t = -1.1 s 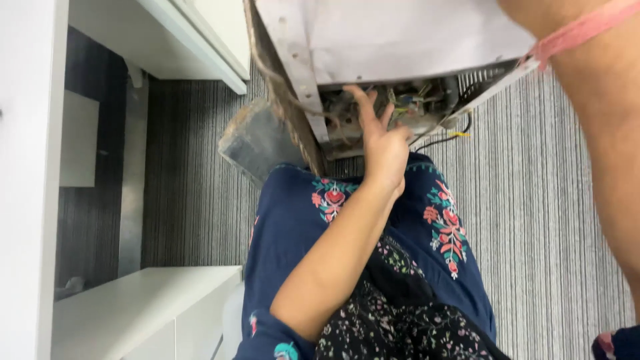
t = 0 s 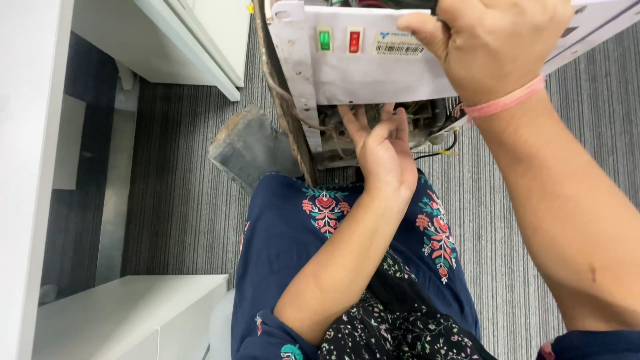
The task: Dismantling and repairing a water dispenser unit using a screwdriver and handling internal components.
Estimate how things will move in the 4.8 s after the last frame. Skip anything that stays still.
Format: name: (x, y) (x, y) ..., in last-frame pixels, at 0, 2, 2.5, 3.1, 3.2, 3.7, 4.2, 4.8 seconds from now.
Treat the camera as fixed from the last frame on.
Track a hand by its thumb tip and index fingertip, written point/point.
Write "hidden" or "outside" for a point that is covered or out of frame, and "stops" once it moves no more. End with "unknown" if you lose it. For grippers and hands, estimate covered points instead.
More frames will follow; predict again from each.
white water dispenser unit: (375, 70) (445, 35) (454, 11) (434, 10) (416, 9) (406, 15) (425, 7) (429, 5)
left hand: (395, 122)/(345, 98) (389, 195)/(392, 168) (380, 189)/(382, 169) (357, 187)/(360, 175) (356, 186)/(359, 176) (344, 192)/(347, 188) (342, 188)/(340, 193) (347, 205)/(348, 206)
right hand: (419, 33)/(453, 19) (540, 3)/outside (461, 20)/outside (438, 17)/outside (416, 19)/outside (387, 48)/(416, 16) (413, 60)/(444, 32) (407, 49)/(447, 24)

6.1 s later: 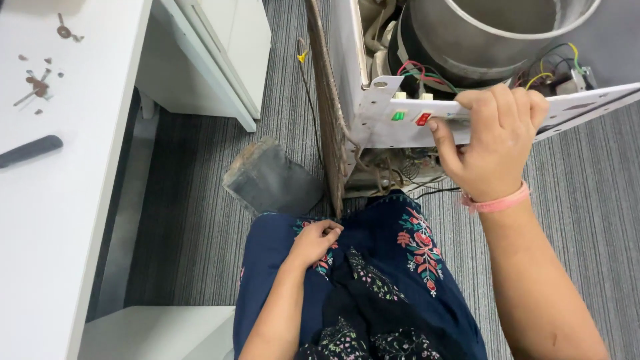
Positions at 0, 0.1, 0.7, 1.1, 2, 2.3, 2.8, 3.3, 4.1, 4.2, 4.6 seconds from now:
white water dispenser unit: (445, 95) (442, 103) (425, 124) (461, 87) (461, 73) (452, 77) (456, 83) (467, 87) (459, 87) (459, 88) (454, 92)
left hand: (338, 230)/(341, 228) (339, 232)/(341, 229) (333, 244)/(335, 241) (346, 249)/(346, 247) (368, 250)/(371, 247) (369, 249)/(372, 246) (365, 249)/(369, 245) (365, 254)/(369, 248) stops
right hand: (434, 120)/(463, 105) (437, 124)/(466, 108) (461, 117)/(479, 102) (452, 101)/(477, 91) (459, 100)/(467, 88) (452, 109)/(461, 97) (445, 120)/(463, 109) (452, 120)/(474, 110) (448, 106)/(475, 98) (450, 107)/(477, 99) (449, 113)/(472, 102)

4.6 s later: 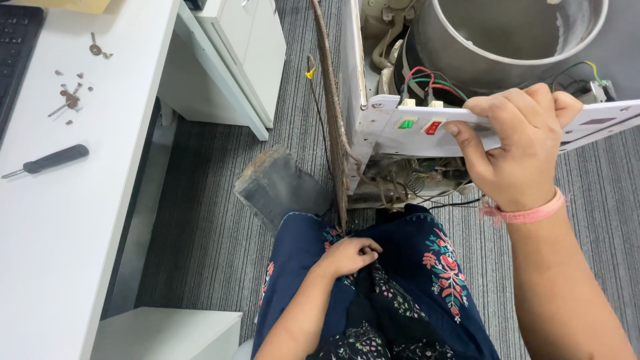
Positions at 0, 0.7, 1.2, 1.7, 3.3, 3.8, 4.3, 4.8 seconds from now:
white water dispenser unit: (455, 105) (466, 107) (483, 113) (471, 112) (489, 97) (466, 100) (471, 99) (464, 110)
left hand: (374, 257)/(378, 250) (389, 107)/(397, 72) (399, 95)/(399, 84) (395, 92)/(396, 82) (394, 81)/(367, 85) (406, 77)/(377, 80) (417, 90)/(392, 78) (396, 99)/(388, 91)
right hand: (450, 126)/(473, 116) (456, 125)/(473, 101) (596, 114)/(609, 102) (605, 99)/(604, 93) outside/(609, 89) unknown

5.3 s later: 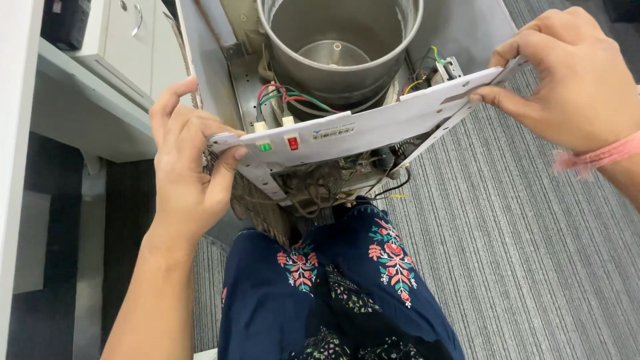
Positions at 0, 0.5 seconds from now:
left hand: (242, 145)/(234, 138) (249, 182)/(241, 177)
right hand: (479, 99)/(503, 70) (485, 116)/(519, 98)

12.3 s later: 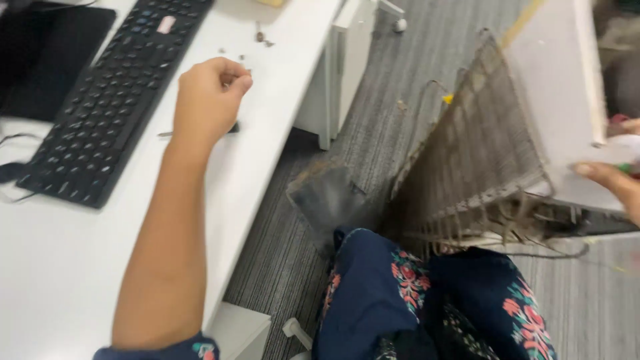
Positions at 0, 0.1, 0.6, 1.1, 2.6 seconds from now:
white water dispenser unit: (565, 130) (568, 136) (626, 164) outside outside
small metal screw: (249, 72) (292, 89) (568, 167) (566, 157) hidden
left hand: (248, 84)/(245, 82) (295, 98)/(294, 93) (566, 180)/(562, 168) (565, 166)/(560, 158) (571, 153)/(555, 158)
right hand: (580, 159)/(601, 134) (571, 167)/(598, 143) (573, 162)/(602, 141) (583, 158)/(592, 145) (582, 166)/(594, 156)

